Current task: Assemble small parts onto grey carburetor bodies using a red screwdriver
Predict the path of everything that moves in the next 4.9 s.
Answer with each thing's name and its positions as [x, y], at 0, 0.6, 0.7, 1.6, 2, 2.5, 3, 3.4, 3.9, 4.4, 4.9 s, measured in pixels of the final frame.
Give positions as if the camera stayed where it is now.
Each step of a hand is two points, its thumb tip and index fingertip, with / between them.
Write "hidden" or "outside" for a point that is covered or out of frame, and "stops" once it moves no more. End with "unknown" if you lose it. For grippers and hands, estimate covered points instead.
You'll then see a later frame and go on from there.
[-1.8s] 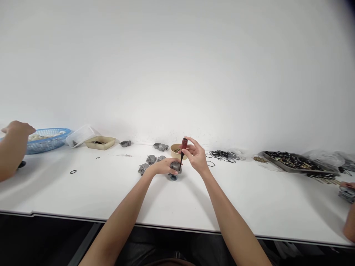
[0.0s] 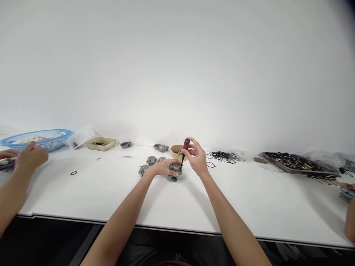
red-handled screwdriver: [184, 152] [185, 152] [185, 151] [185, 152] [186, 152] [217, 148] [212, 156] [209, 161] [207, 161] stops
left hand: [177, 175]/[182, 166] [177, 176]/[181, 165] [177, 176]/[181, 165] [177, 175]/[182, 165] [178, 176]/[181, 166] [177, 176]/[179, 162] [177, 176]/[179, 164] [177, 176]/[179, 164] [177, 176]/[179, 164] [177, 176]/[179, 162] [174, 167]/[173, 161]
right hand: [183, 149]/[186, 139] [184, 149]/[187, 139] [183, 149]/[187, 139] [184, 149]/[187, 139] [186, 148]/[191, 138] [219, 145]/[229, 145] unknown

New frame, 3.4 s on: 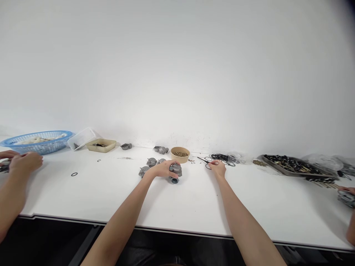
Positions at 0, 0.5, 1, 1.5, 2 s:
left hand: [178, 178]/[180, 166] [177, 178]/[179, 166] [177, 178]/[179, 164] [175, 169]/[173, 162] [172, 170]/[170, 166]
right hand: [210, 164]/[211, 163] [208, 165]/[207, 164] [208, 167]/[207, 165] [201, 159]/[199, 159] [184, 173]/[174, 163]

